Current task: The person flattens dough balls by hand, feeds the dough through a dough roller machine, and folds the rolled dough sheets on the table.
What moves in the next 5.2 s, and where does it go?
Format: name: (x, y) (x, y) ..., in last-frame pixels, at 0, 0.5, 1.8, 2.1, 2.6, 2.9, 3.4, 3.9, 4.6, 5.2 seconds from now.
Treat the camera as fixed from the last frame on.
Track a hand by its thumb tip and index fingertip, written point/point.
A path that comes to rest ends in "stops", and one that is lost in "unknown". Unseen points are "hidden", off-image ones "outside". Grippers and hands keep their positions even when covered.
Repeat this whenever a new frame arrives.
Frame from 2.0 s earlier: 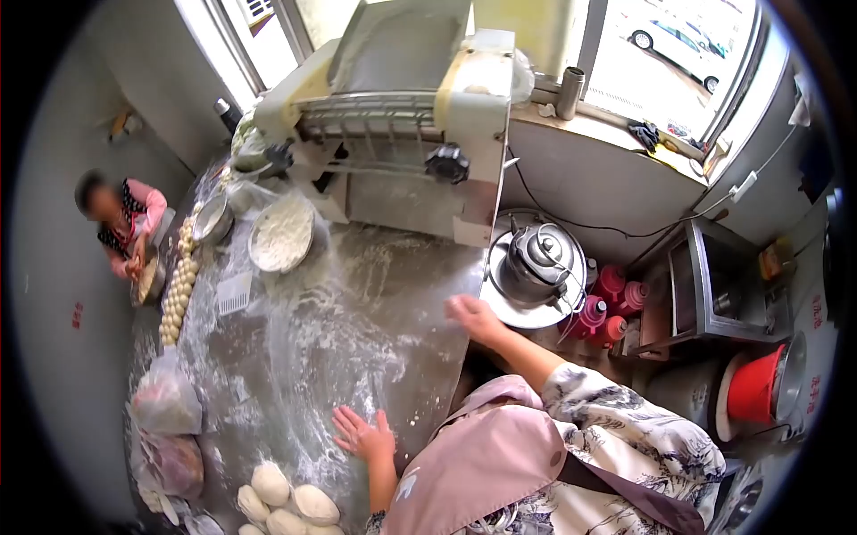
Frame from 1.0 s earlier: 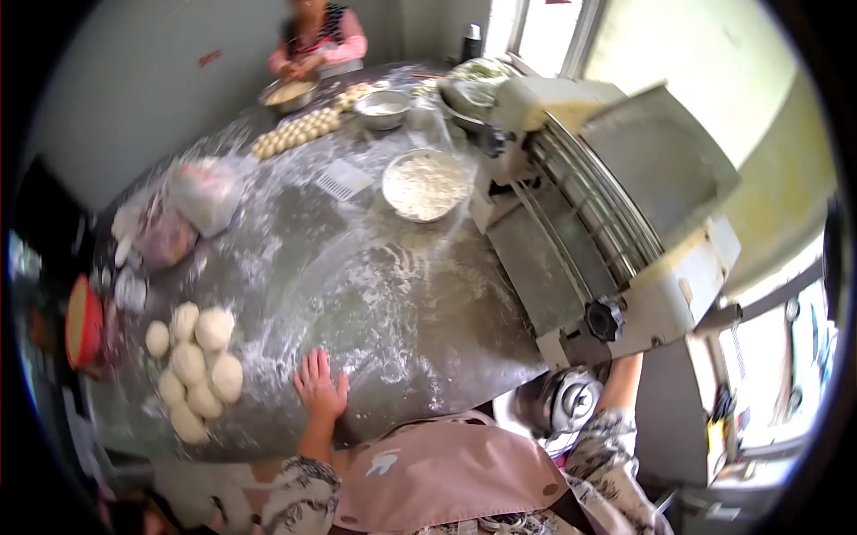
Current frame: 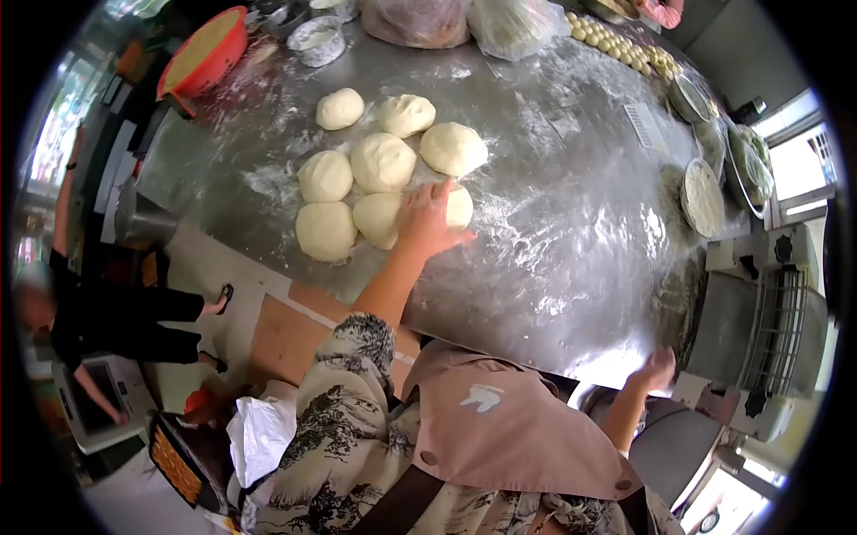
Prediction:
white dough piece: (451, 209) (468, 256) (590, 291) (581, 282) (593, 275) (587, 283) (583, 275) (581, 274) (574, 276) (618, 275)
left hand: (469, 234)/(448, 178) (468, 286)/(483, 250) (593, 301)/(605, 267) (576, 286)/(567, 244) (582, 277)/(580, 256) (567, 305)/(580, 289) (597, 298)/(611, 261) (594, 291)/(604, 257) (575, 271)/(557, 233) (613, 265)/(608, 244)
right hand: (671, 355)/(668, 347) (585, 285)/(575, 281) (585, 269)/(591, 248) (596, 284)/(622, 266) (607, 290)/(619, 279) (612, 305)/(611, 288) (577, 273)/(588, 246) (574, 270)/(585, 244) (589, 283)/(608, 279) (639, 284)/(654, 270)

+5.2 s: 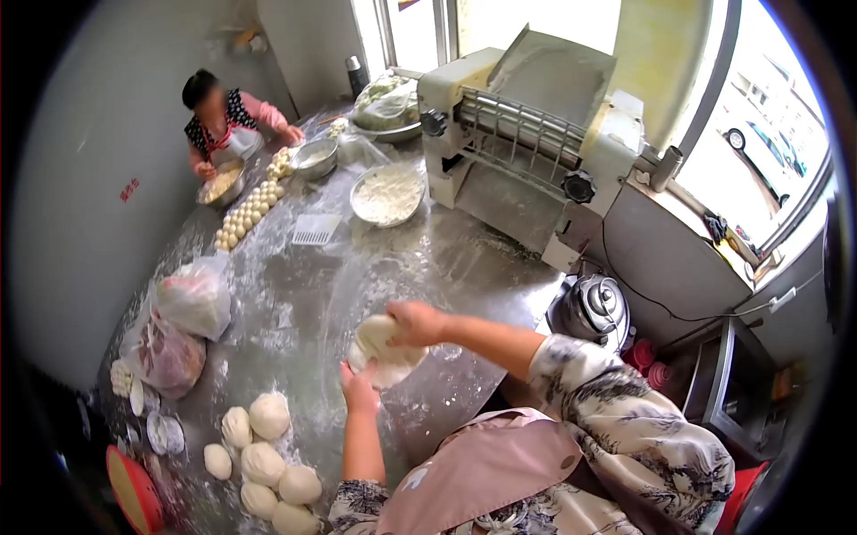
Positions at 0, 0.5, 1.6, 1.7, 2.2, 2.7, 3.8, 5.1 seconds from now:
white dough piece: (387, 350) (530, 49) (548, 86) (548, 86) (537, 104) (524, 119) (478, 179) (402, 343)
left hand: (373, 357)/(360, 350) (497, 207)/(488, 194) (494, 206)/(504, 213) (490, 195)/(504, 200) (500, 174)/(515, 172) (494, 190)/(504, 180) (430, 260)/(438, 253) (354, 412)/(354, 410)
right hand: (390, 344)/(388, 320) (534, 24)/(523, 11) (557, 175)/(546, 155) (534, 219)/(528, 203) (520, 269)/(515, 263) (509, 239)/(505, 238) (517, 176)/(505, 169) (465, 277)/(444, 276)

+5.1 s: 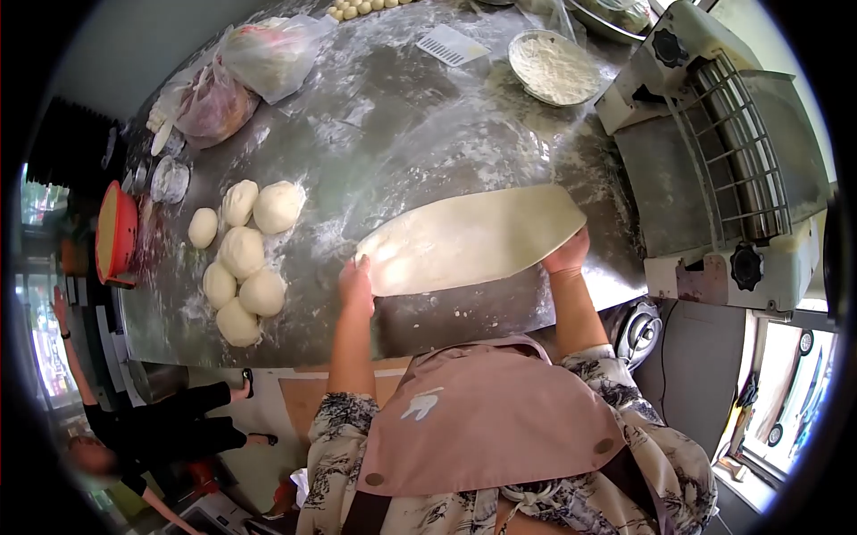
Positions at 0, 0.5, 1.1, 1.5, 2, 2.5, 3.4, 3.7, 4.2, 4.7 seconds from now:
white dough piece: (469, 239) (457, 237) (455, 244) (463, 246) (472, 265) (595, 152) (781, 151) (780, 150) (770, 150) (757, 151)
left hand: (364, 256)/(366, 252) (463, 254)/(454, 237) (408, 266)/(388, 250) (416, 266)/(399, 246) (441, 274)/(421, 243) (437, 286)/(422, 258) (461, 258)/(445, 231) (587, 193)/(577, 171) (691, 168)/(699, 169) (678, 153)/(698, 155)
right hand: (576, 214)/(557, 195) (475, 250)/(471, 216) (437, 240)/(450, 209) (446, 242)/(462, 217) (454, 246)/(465, 236) (569, 156)/(551, 121) (781, 125)/(780, 117) unknown

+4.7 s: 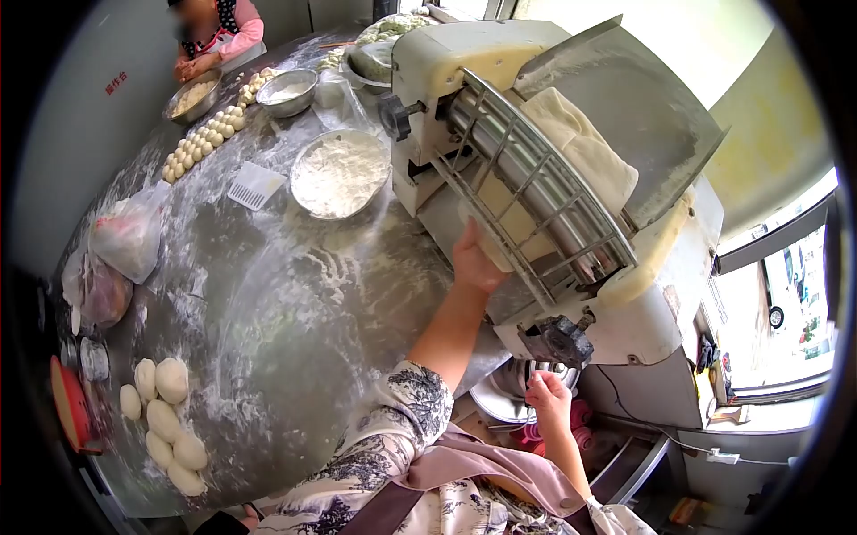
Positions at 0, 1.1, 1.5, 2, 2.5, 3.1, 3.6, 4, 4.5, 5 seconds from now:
white dough piece: (552, 174) (428, 261) (353, 313) (276, 391) (261, 404) (269, 402) (278, 401) (290, 396) (338, 311) (311, 324)
left hand: (470, 217)/(499, 202) (343, 284)/(371, 268) (277, 329)/(302, 308) (236, 411)/(243, 406) (251, 399)/(249, 392) (306, 409)/(278, 382) (314, 422)/(291, 393) (305, 430)/(285, 409) (298, 443)/(281, 426) (296, 445)/(280, 429)
right hand: (536, 375)/(532, 376) (521, 241)/(496, 218) (466, 257)/(435, 238) (372, 335)/(342, 326) (297, 402)/(279, 372) (270, 364)/(270, 343) (268, 388)/(267, 370) (271, 371)/(276, 361) (354, 288)/(381, 280) (321, 289)/(340, 277)

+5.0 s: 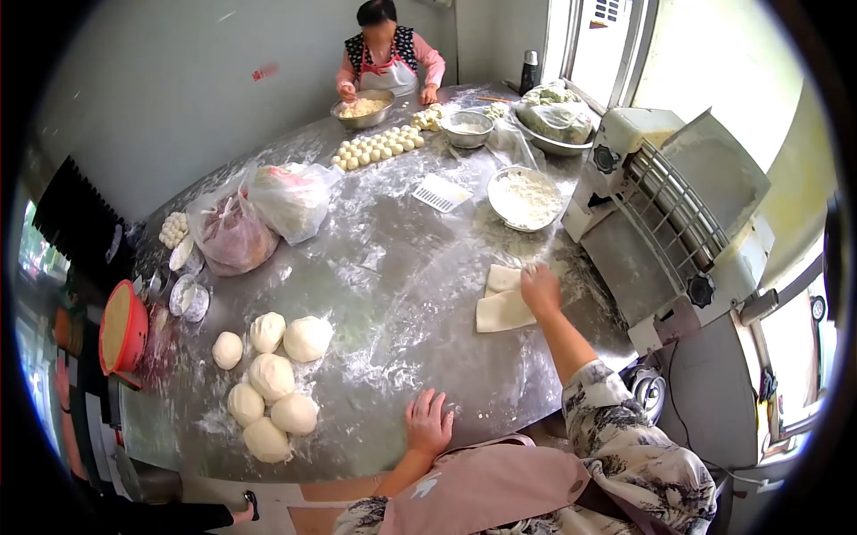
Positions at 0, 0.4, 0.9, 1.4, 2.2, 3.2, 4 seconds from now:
white dough piece: (508, 300) (595, 200) (719, 171) (703, 187) (696, 193) (638, 248) (609, 261)
left hand: (450, 415)/(442, 396) (452, 415)/(444, 397) (464, 403)/(450, 389) (548, 300)/(540, 282) (650, 235)/(660, 232) (584, 263)/(602, 257) (527, 289)/(542, 285)
right hand: (525, 272)/(535, 268) (594, 146)/(607, 141) (717, 127)/(723, 128) (719, 167)/(720, 153) (654, 368)/(650, 371) (623, 285)/(611, 283) (651, 254)/(633, 236)

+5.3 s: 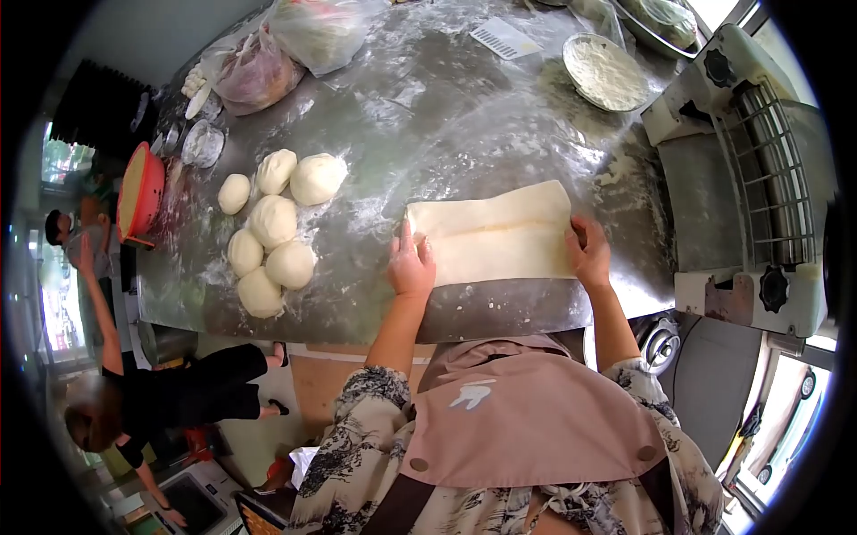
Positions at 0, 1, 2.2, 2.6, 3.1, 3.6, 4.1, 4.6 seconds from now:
white dough piece: (489, 234) (532, 225) (579, 225) (599, 226) (620, 227) (587, 225) (541, 250) (460, 267)
left hand: (423, 242)/(406, 223) (421, 220)/(400, 207) (498, 215)/(461, 202) (540, 224)/(508, 193) (584, 212)/(540, 192) (568, 241)/(583, 213) (526, 253)/(538, 228) (472, 274)/(469, 242)
right hand: (570, 233)/(575, 221) (570, 249)/(573, 228) (589, 239)/(587, 226) (598, 234)/(589, 227) (608, 226)/(593, 220) (558, 267)/(590, 238) (546, 282)/(560, 246) (474, 272)/(484, 237)

